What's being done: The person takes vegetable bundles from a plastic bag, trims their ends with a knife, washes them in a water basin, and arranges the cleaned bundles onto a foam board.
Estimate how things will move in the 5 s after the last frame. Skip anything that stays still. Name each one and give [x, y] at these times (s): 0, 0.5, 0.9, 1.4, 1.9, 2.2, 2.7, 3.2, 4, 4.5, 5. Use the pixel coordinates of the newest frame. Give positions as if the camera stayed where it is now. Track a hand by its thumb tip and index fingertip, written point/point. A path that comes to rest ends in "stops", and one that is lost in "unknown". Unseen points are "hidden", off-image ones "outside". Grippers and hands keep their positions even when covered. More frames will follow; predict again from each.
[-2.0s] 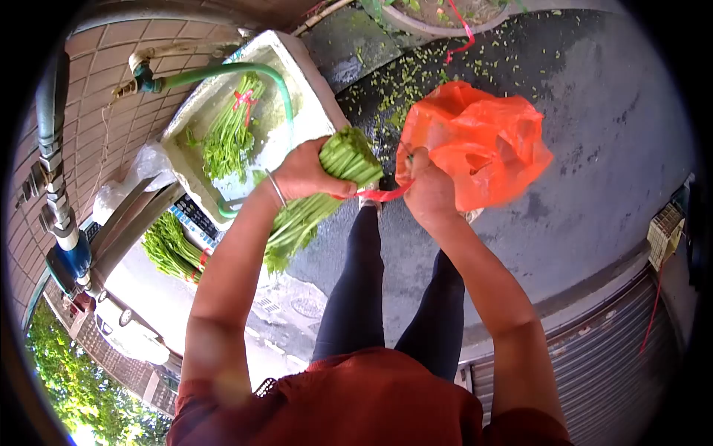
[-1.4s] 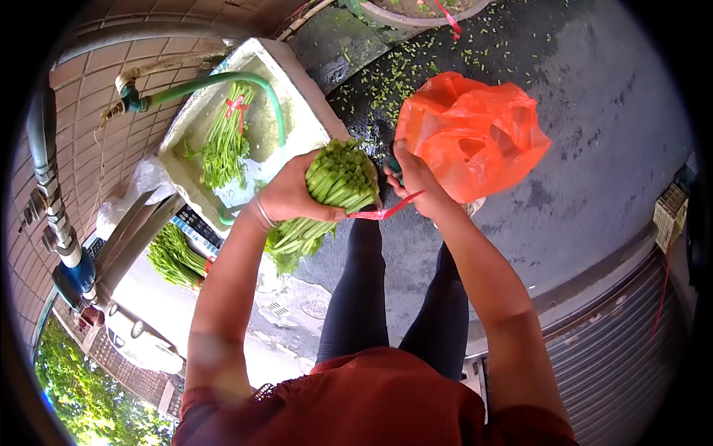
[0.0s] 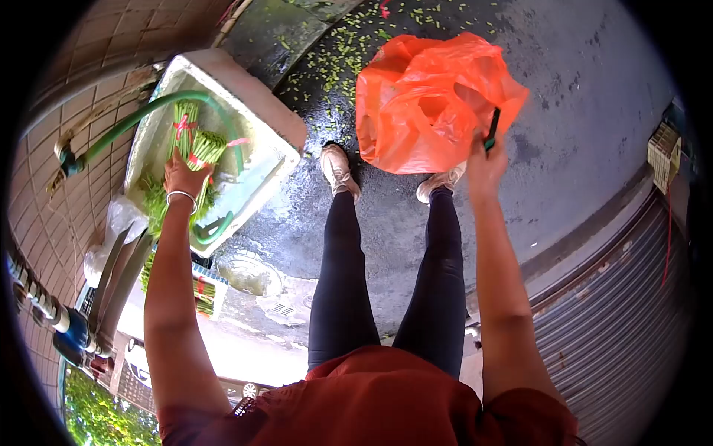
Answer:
green vegetable bundle with red tie: hidden hidden hidden hidden hidden [399, 142] [422, 140] [434, 147] hidden hidden hidden
knife with green handle: [491, 130] [454, 199] [515, 193] [494, 201] [472, 198] [501, 190] [464, 184] [540, 113] hidden hidden hidden
orange plastic bag: [435, 104] [433, 114] [426, 126] [438, 129] [397, 125] [375, 125] [411, 124] [457, 115] [500, 440] stops
left hand: [209, 166]/[180, 144] [457, 138]/[462, 139] [412, 125]/[416, 125] [454, 124]/[453, 124] [387, 130]/[380, 118] [387, 131]/[382, 118] [423, 125]/[414, 115] [453, 172]/[426, 128] unknown
right hand: [476, 127]/[472, 137] [445, 185]/[434, 184] [505, 186]/[496, 186] [486, 191]/[476, 191] [460, 187]/[454, 181] [486, 180]/[477, 176] [452, 191]/[441, 183] [527, 115]/[523, 97] unknown

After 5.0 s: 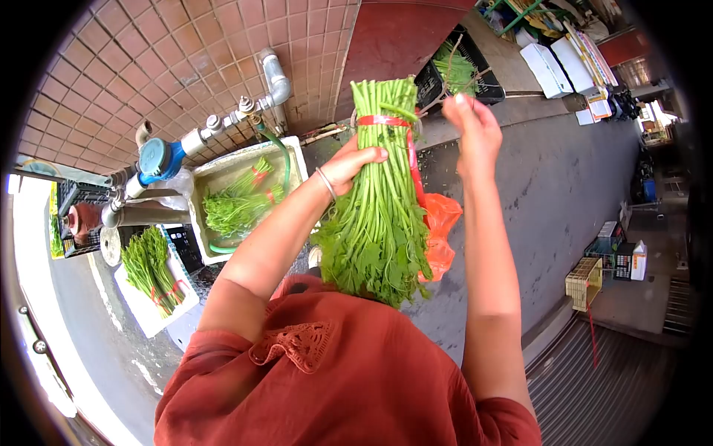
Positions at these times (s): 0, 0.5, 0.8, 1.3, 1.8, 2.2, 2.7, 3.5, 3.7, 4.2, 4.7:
green vegetable bundle with red tie: [379, 190] [368, 198] [359, 197] [366, 204] [372, 204] [364, 196] [366, 187] [333, 206] [316, 201] [301, 210] [310, 223]
knife with green handle: [437, 104] [403, 132] [393, 141] [380, 125] [400, 140] [423, 138] [436, 162] [432, 216] [449, 200] [390, 179] [351, 193]
left hand: [390, 155]/[399, 131] [378, 164]/[367, 134] [361, 162]/[367, 137] [359, 166]/[366, 153] [364, 171]/[370, 156] [375, 175]/[380, 142] [374, 220]/[373, 154] [353, 192]/[356, 165] [333, 168]/[336, 150] [306, 181]/[317, 175] [312, 194]/[327, 199]
right hand: [452, 99]/[456, 97] [379, 155]/[388, 141] [372, 149]/[377, 134] [376, 134]/[383, 133] [381, 140]/[388, 139] [416, 134]/[423, 143] [394, 188]/[407, 157] [419, 203]/[421, 206] [438, 191]/[439, 191] [384, 188]/[384, 183] [357, 199]/[358, 191]

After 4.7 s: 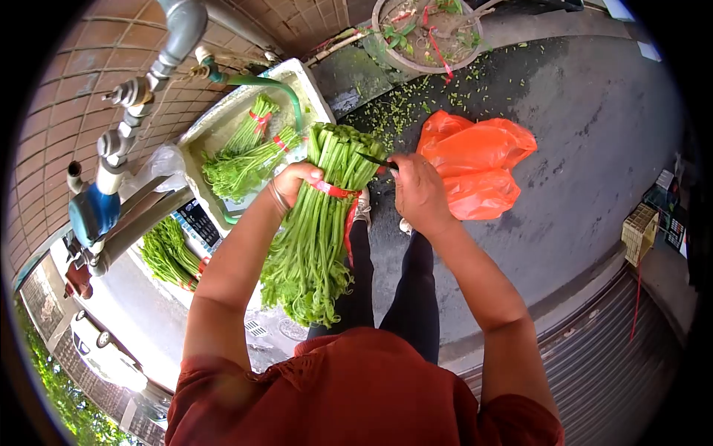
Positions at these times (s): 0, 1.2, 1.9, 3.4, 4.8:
green vegetable bundle with red tie: [321, 221] [337, 188] [331, 192] [319, 189] [270, 185]
knife with green handle: [383, 163] [387, 160] hidden [377, 172] [306, 128]
left hand: [315, 175]/[346, 166] [354, 171]/[360, 154] [353, 175]/[350, 153] [357, 192]/[346, 162] [275, 165]/[283, 173]
right hand: [396, 173]/[396, 159] [402, 172]/[404, 161] [402, 175]/[403, 169] [388, 184]/[389, 177] [308, 140]/[313, 132]

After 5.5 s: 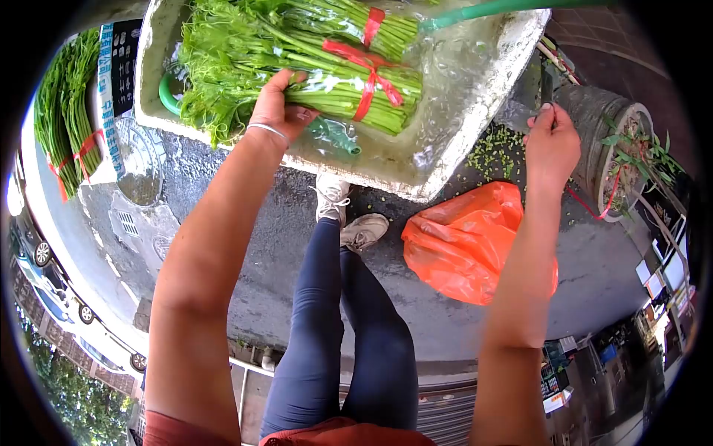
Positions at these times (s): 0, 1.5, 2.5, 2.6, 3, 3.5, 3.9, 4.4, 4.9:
green vegetable bundle with red tie: [306, 80] [282, 77] [285, 82] [283, 84] [286, 79] [291, 78] [291, 76] [292, 83] [287, 65]
knife with green handle: [547, 95] [537, 113] stops
left hand: [297, 69]/[304, 72] [306, 79]/[306, 79] [312, 87]/[313, 83] [313, 89]/[314, 84] [311, 86]/[309, 84] [320, 80]/[315, 84] [320, 80]/[316, 84] [317, 95]/[301, 84] [321, 70]/[299, 84]
right hand: [541, 107]/[539, 107] [340, 83]/[343, 76] [337, 89]/[342, 77] [338, 91]/[340, 79] [332, 87]/[339, 80] [337, 80]/[351, 77] [333, 85]/[344, 67] [372, 94]/[358, 78] [332, 94]/[370, 75]

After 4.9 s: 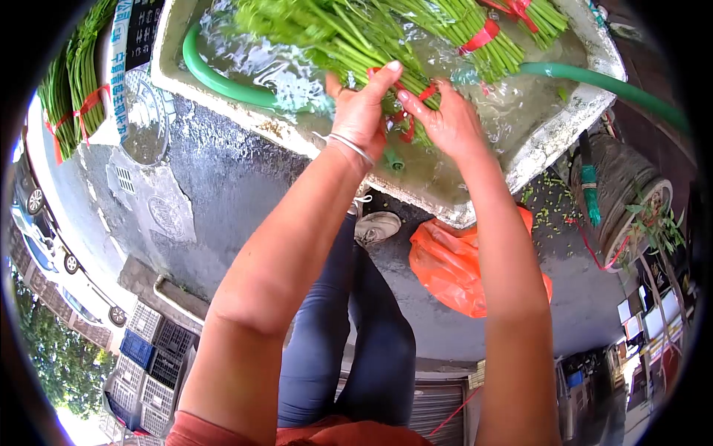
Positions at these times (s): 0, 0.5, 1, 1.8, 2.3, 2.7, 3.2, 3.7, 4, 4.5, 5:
green vegetable bundle with red tie: [459, 28] [459, 28] [421, 1] [439, 13] [466, 280] [78, 368] hidden [76, 59] [64, 75] hidden hidden
green vegetable bundle with red tie: [351, 50] [372, 74] [373, 63] [353, 84] [231, 300] [116, 315] hidden [70, 84] [65, 83] [59, 114] [59, 114]
green vegetable bundle with red tie: [529, 17] [529, 17] [529, 17] [529, 17] [529, 17] [529, 17] [529, 17] [529, 17] [529, 17] [529, 17] [465, 6]
left hand: [398, 71]/[355, 73] [391, 57]/[394, 62] [388, 54]/[363, 74] [343, 71]/[325, 83] [82, 416]/outside [73, 382]/[86, 371] unknown
right hand: [399, 100]/[436, 85] [439, 67]/[421, 76] [430, 49]/[455, 6] [429, 45]/[466, 39] unknown

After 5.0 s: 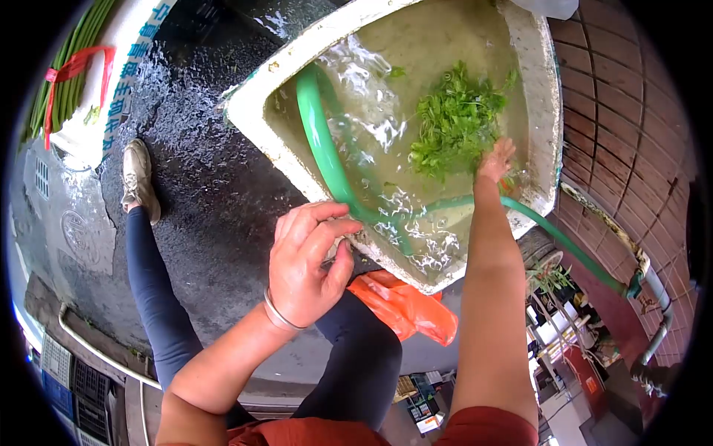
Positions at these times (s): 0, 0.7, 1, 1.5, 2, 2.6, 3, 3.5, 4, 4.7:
green vegetable bundle with red tie: [465, 127] [480, 117] [518, 206] hidden hidden hidden hidden hidden hidden hidden
orange plastic bag: [407, 307] [407, 307] [407, 307] [407, 307] [407, 307] [407, 307] [407, 307] [407, 307] [406, 304] [421, 323]
left hand: [336, 244]/[350, 227] [293, 335]/[306, 309] [126, 405]/[118, 374] unknown
right hand: [486, 155]/[501, 136] [528, 178]/[549, 130] [562, 274]/[557, 252] unknown

